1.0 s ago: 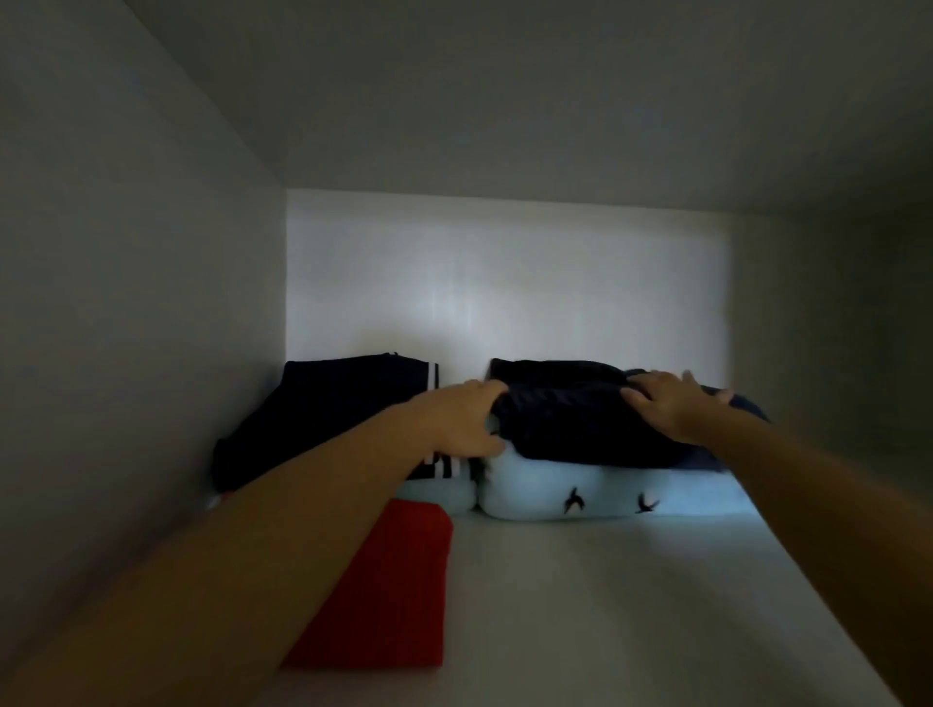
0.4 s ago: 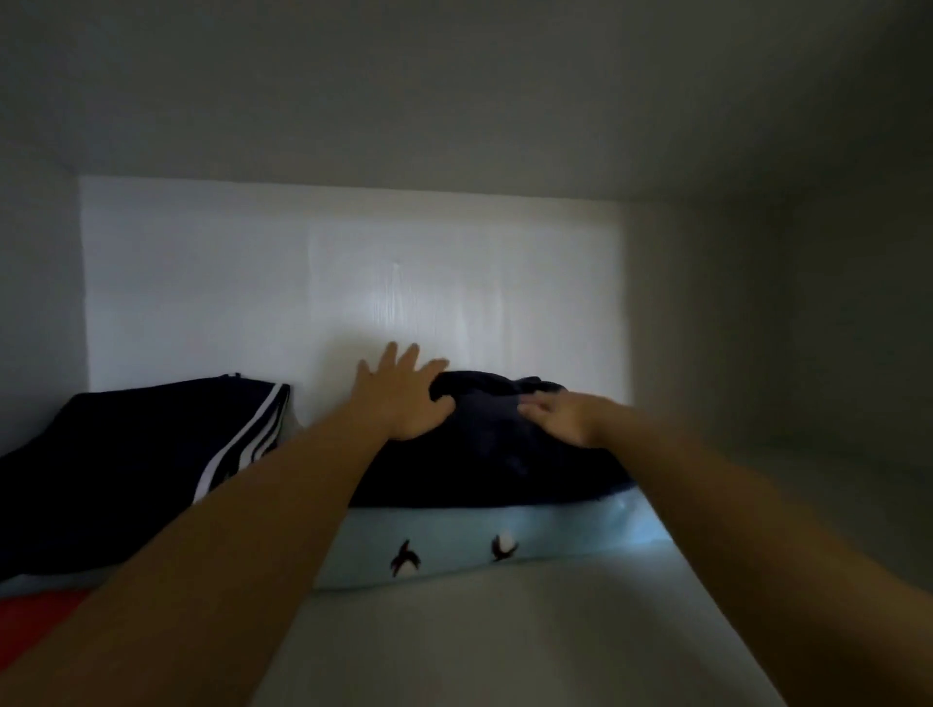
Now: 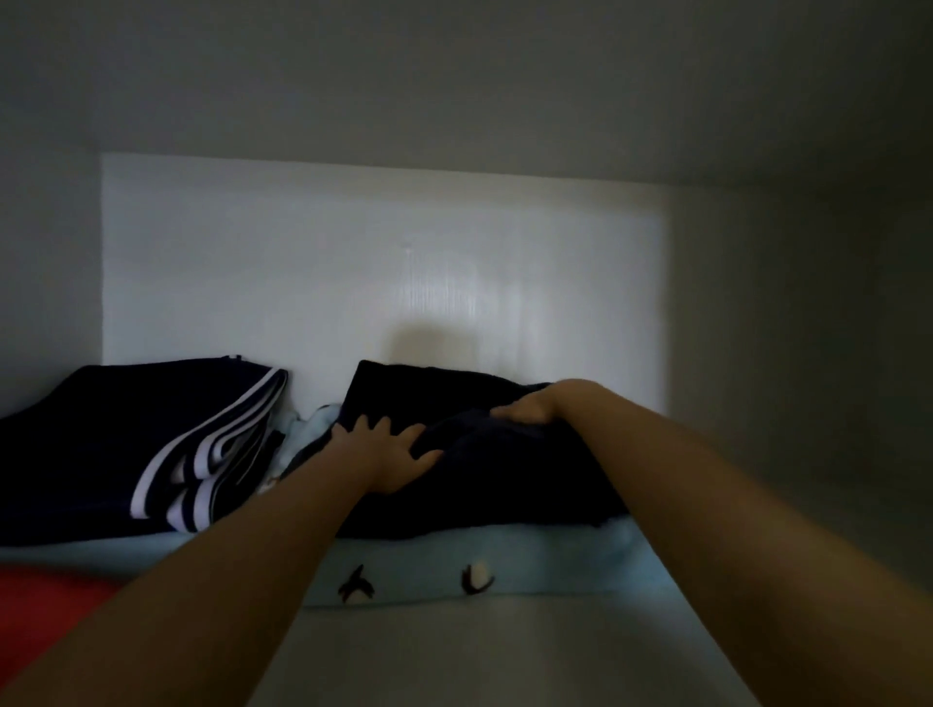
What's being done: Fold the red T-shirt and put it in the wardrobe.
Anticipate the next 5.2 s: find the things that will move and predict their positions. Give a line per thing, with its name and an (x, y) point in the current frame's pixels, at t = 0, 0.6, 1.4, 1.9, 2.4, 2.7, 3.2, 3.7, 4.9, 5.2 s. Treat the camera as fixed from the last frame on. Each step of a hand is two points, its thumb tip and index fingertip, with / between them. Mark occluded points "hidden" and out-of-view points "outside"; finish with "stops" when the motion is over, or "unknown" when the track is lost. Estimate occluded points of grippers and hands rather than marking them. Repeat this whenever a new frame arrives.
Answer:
dark navy fleece garment: (459, 455) (471, 459) (476, 470) (463, 460) (497, 447) stops
folded red T-shirt: (41, 615) (41, 615) (41, 615) (41, 615) outside outside outside outside outside hidden
left hand: (434, 453)/(419, 418) (457, 380)/(446, 379) (435, 414)/(404, 397) (365, 588)/(388, 445) outside outside outside unknown
right hand: (476, 414)/(503, 411) (514, 427)/(522, 422) (533, 395)/(546, 412) (563, 561)/(515, 455) (360, 612)/(357, 493) outside outside unknown

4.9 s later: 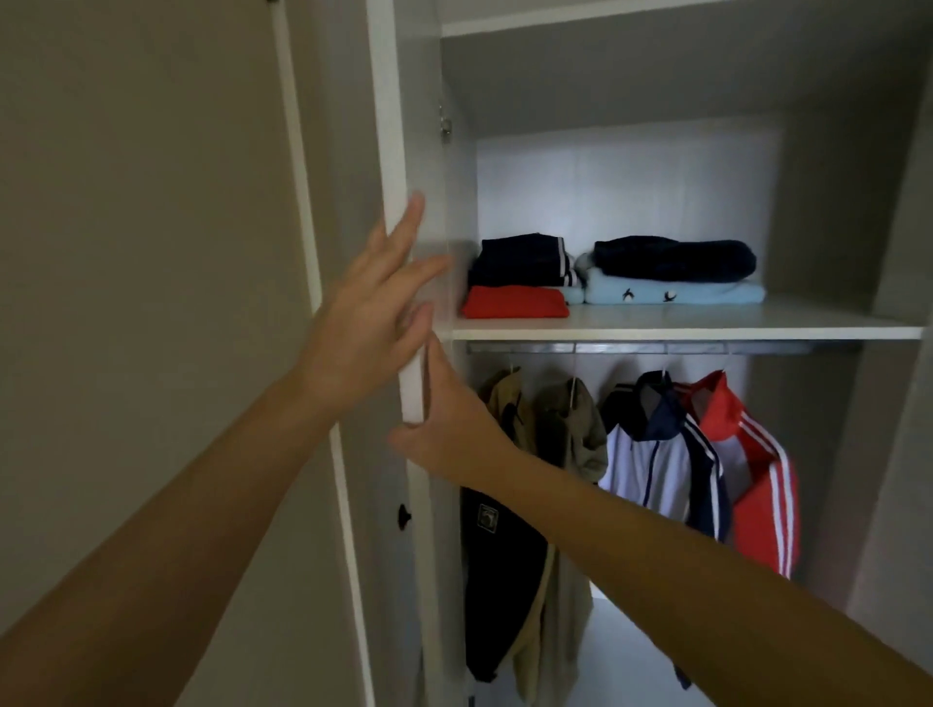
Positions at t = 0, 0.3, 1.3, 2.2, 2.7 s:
white wardrobe door: (405, 394) (510, 340) (590, 311) (543, 293) (546, 287)
white wardrobe door: (904, 496) (904, 496) outside (818, 293) (815, 284)
left hand: (426, 296)/(442, 272) (643, 303)/(630, 299) (636, 356)/(665, 307) (633, 359)/(658, 312) (629, 359)/(656, 317)
right hand: (379, 428)/(424, 321) (695, 404)/(699, 354) outside (757, 378)/(712, 324) (749, 379)/(707, 327)

